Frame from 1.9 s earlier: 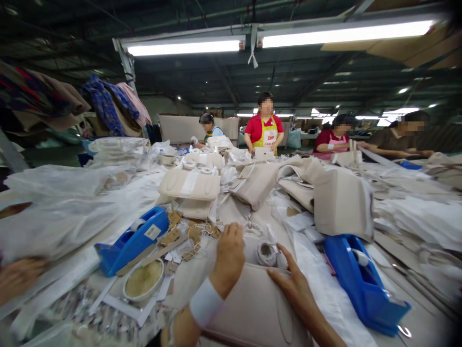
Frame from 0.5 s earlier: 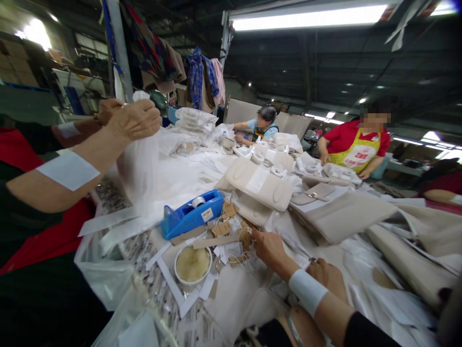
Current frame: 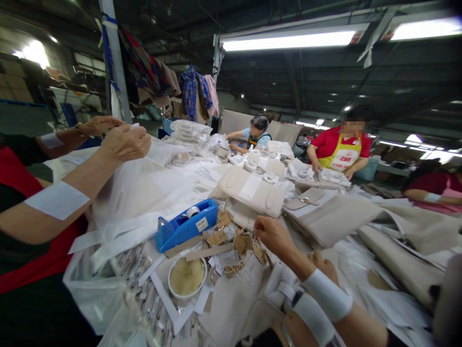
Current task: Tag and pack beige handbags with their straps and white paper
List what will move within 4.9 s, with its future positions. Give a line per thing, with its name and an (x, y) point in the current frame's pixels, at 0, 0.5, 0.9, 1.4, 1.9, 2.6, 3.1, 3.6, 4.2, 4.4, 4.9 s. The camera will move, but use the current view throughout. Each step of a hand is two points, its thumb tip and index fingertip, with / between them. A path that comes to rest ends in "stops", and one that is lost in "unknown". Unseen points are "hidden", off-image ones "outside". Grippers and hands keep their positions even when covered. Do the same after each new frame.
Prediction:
brown hang tag with string: (258, 253) (315, 268) (382, 286) hidden hidden (328, 268) (330, 268) (334, 271) (411, 304) (411, 316) (357, 302)
right hand: (258, 230)/(255, 232) (316, 205)/(315, 203) (355, 235)/(357, 234) (352, 242)/(348, 241) (345, 244)/(336, 226) (329, 250)/(320, 245) (321, 247)/(314, 246) (336, 242)/(324, 238) (358, 253)/(357, 260) (375, 257)/(364, 260) (334, 287)/(340, 292)

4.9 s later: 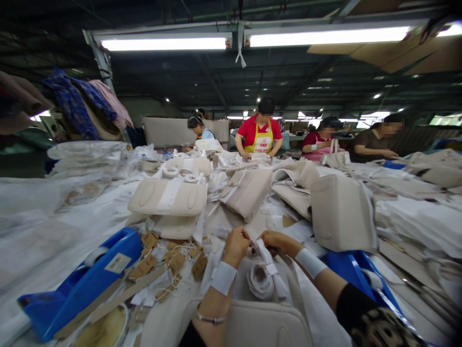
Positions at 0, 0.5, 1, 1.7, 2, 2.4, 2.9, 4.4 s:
beige handbag with coiled straps: (260, 320) (256, 270) (260, 270) (261, 324) stops
brown hang tag with string: (271, 251) hidden hidden (262, 238) (256, 235) (253, 237) (253, 235) (277, 254)
left hand: (246, 244)/(249, 241) (255, 248)/(251, 243) (255, 242)/(250, 243) (246, 236)/(243, 229) (245, 231)/(241, 225) (240, 232)/(239, 221) (249, 233)/(249, 231) (245, 238)/(251, 230)
right hand: (258, 249)/(261, 250) (257, 249)/(263, 251) (257, 252)/(263, 254) (262, 240)/(260, 237) unknown

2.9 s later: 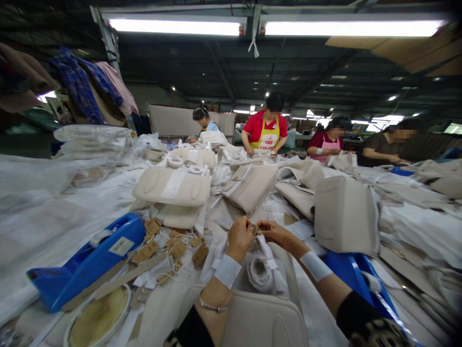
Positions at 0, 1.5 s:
brown hang tag with string: (255, 229) (278, 250)
right hand: (256, 232)/(256, 232) (289, 236)/(289, 233)

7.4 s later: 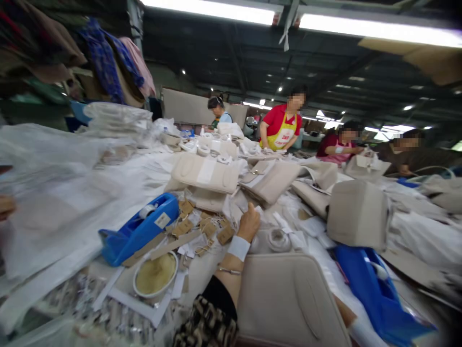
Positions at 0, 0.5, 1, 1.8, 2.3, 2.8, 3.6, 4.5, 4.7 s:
beige handbag with coiled straps: (278, 294) (280, 302) (281, 304) (278, 304) (278, 304) (278, 304) (277, 308) stops
white paper strip: hidden outside outside (270, 221) (275, 204) (268, 254) (270, 295) (274, 310) (271, 310)
left hand: (258, 213)/(259, 211) (263, 215)/(267, 207) (265, 219)/(272, 213) (263, 209)/(267, 215) (274, 214)/(272, 203) (267, 219)/(274, 216) (270, 245)/(282, 240) (275, 242)/(281, 240) (276, 244)/(280, 240)

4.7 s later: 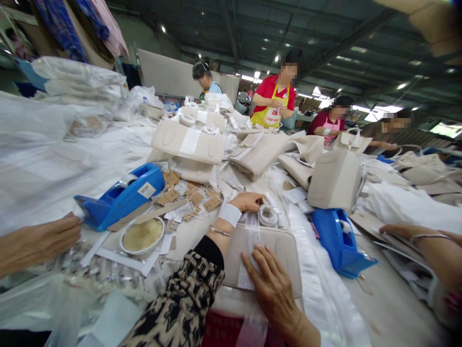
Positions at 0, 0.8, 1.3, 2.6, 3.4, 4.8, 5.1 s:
beige handbag with coiled straps: (256, 258) (251, 255) (252, 260) (248, 263) (250, 256) (252, 255) (255, 258)
white paper strip: (249, 258) (255, 269) (255, 275) (251, 255) (256, 251) (261, 251) (257, 257)
left hand: (258, 208)/(262, 206) (252, 252)/(265, 245) (250, 258)/(266, 251) (238, 255)/(249, 250) (248, 268)/(261, 243) (249, 258)/(266, 241) (249, 263)/(265, 242)
right hand: (255, 274)/(243, 257) (258, 291)/(247, 271) outside/(250, 332) (258, 224)/(257, 229) (257, 207)/(255, 206) (376, 271)/(369, 276) (362, 265)/(360, 272)

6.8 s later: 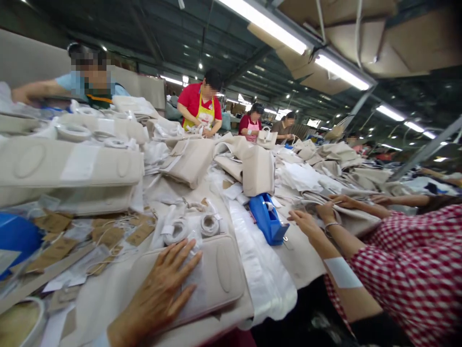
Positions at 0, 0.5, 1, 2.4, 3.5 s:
beige handbag with coiled straps: (191, 277) (193, 276) (192, 283) (193, 282) (191, 307)
white paper strip: (195, 272) (197, 271) (194, 281) (196, 274) (187, 306)
piece of clear tape: hidden (293, 218) (287, 244) (191, 199) hidden
left hand: (188, 282)/(202, 255) (190, 281)/(205, 255) (189, 291)/(202, 259) (189, 293)/(201, 258) (151, 277)/(166, 249)
right hand: (288, 212)/(285, 215) (293, 218)/(293, 217) (287, 239)/(286, 242) (190, 203)/(190, 198) (231, 279)/(233, 253)

